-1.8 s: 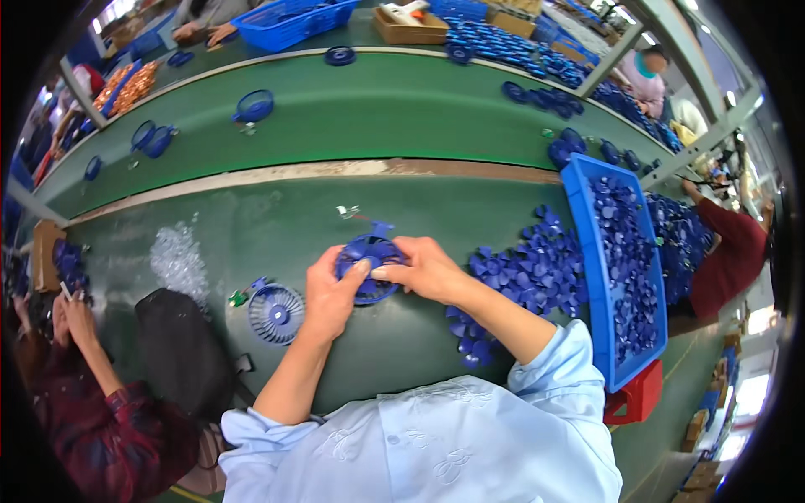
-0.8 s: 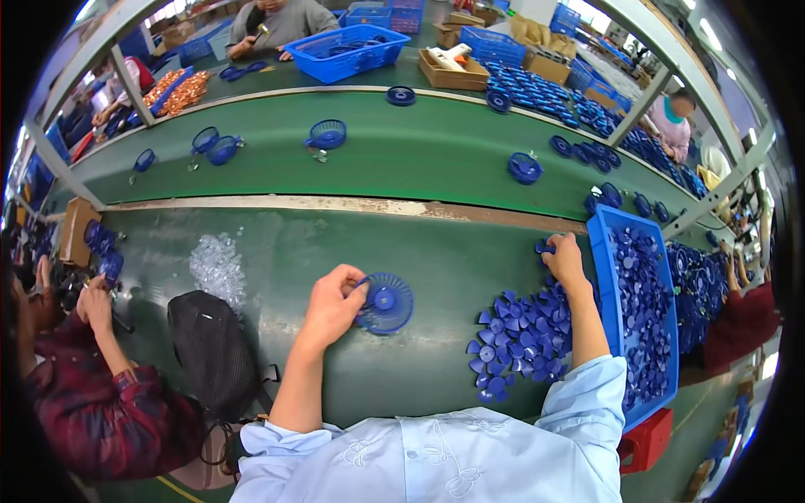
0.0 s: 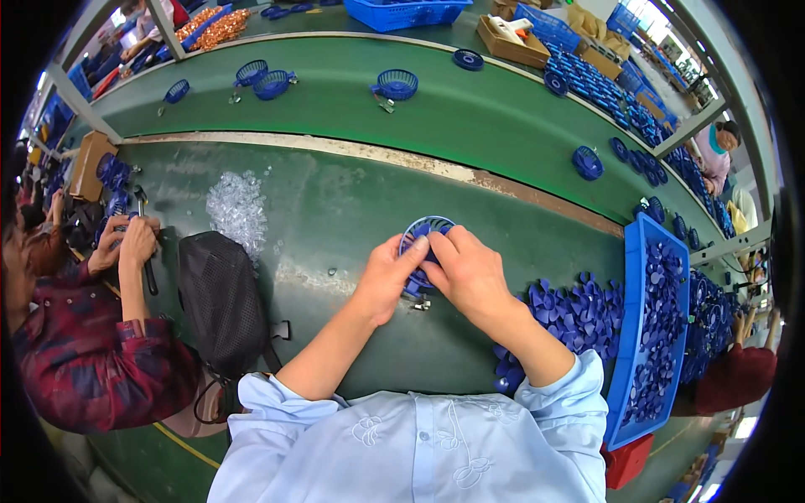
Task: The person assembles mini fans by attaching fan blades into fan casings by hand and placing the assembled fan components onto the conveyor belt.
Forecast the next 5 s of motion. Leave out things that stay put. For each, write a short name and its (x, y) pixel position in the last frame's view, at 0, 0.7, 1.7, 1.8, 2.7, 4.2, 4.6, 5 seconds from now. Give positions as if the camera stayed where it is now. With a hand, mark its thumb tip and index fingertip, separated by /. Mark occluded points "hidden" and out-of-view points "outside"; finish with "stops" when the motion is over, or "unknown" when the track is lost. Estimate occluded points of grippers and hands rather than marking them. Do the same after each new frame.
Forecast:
blue round fan casing: (428, 248) (483, 258) (595, 184) stops
blue round fan casing: (396, 84) (396, 84) (396, 84) (396, 84) (441, 233) (416, 248) (430, 251) (429, 257)
blue plastic fan blade: (426, 248) (504, 260) (595, 184) stops
blue plastic fan blade: hidden hidden hidden hidden hidden (465, 307) (446, 272) (427, 256)
left hand: (421, 238)/(431, 239) (428, 251)/(421, 233) (424, 255)/(427, 249) (422, 254)/(426, 250) (403, 229)/(413, 229) (423, 243)/(421, 234) (408, 229)/(428, 239) (427, 250)/(428, 243)
right hand: (429, 269)/(429, 242) (457, 258)/(465, 255) (515, 238)/(520, 215) (490, 197)/(494, 170) (435, 284)/(429, 265) (472, 319)/(468, 295) (454, 287)/(461, 260) (441, 271)/(445, 239)

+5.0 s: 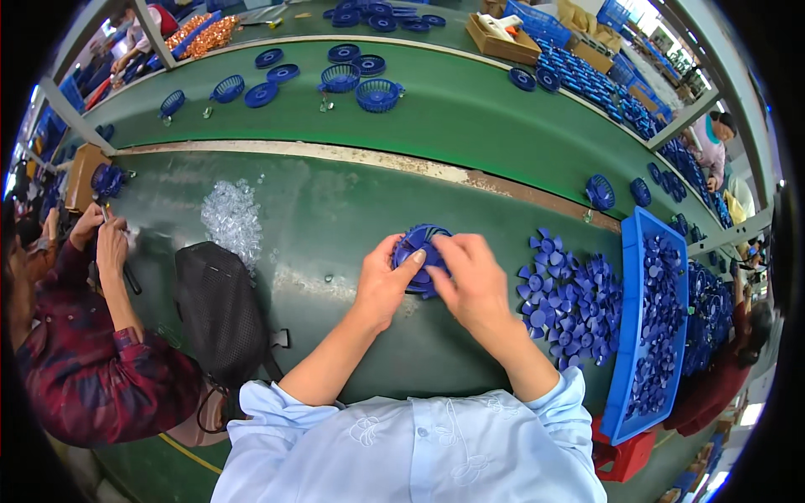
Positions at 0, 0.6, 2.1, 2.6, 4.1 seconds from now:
blue round fan casing: (423, 258) (489, 174) (630, 169) stops
blue round fan casing: (340, 78) (340, 78) (486, 217) (445, 281) (423, 266)
blue plastic fan blade: (421, 257) (489, 177) (630, 169) stops
blue plastic fan blade: hidden hidden (555, 242) (543, 237) (425, 260)
left hand: (422, 250)/(422, 243) (408, 239)/(405, 229) (420, 241)/(442, 252) (425, 252)/(439, 255) (433, 261)/(432, 247)
right hand: (436, 270)/(439, 239) (493, 182)/(497, 184) (445, 260)/(435, 215) (539, 250)/(542, 231) (442, 277)/(450, 247)

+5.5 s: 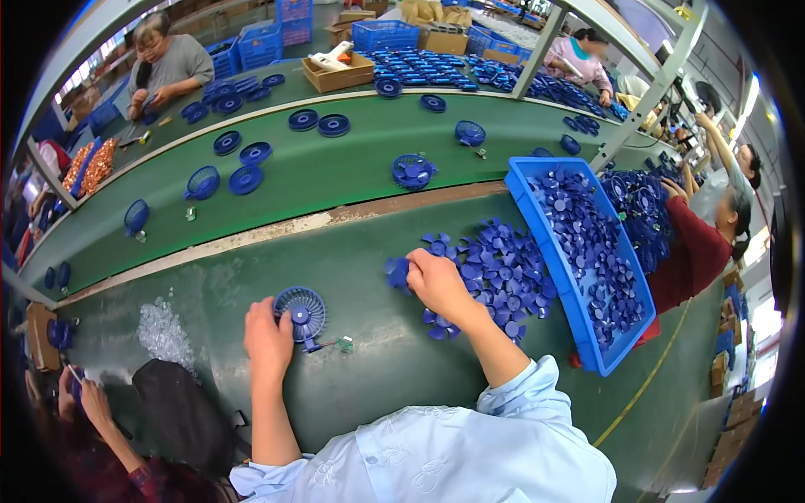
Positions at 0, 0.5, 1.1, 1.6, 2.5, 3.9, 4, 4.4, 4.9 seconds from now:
blue round fan casing: (299, 313) (305, 310) (299, 315) (296, 319) (349, 170) stops
blue round fan casing: (203, 182) (203, 182) (203, 182) (203, 182) (203, 182) (307, 320) (305, 322) (308, 318) (288, 311)
blue plastic fan blade: (401, 273) (404, 299) (262, 318) (272, 318) (349, 170) stops
blue plastic fan blade: hidden hidden hidden hidden hidden (411, 252) (392, 264) (376, 306) (359, 292)
left hand: (277, 314)/(267, 301) (292, 306)/(300, 298) (317, 302)/(330, 298) (331, 314)/(328, 305) (301, 297)/(322, 299) (317, 307)/(326, 298) (320, 306)/(329, 294) (326, 299)/(334, 291) (297, 296)/(307, 291)
right hand: (408, 272)/(411, 266) (391, 314)/(393, 297) (339, 324)/(328, 300) (340, 321)/(345, 299) (284, 189)/(274, 169) (418, 262)/(407, 242) (402, 278)/(387, 257) (390, 302)/(376, 280) (366, 301)/(360, 277)

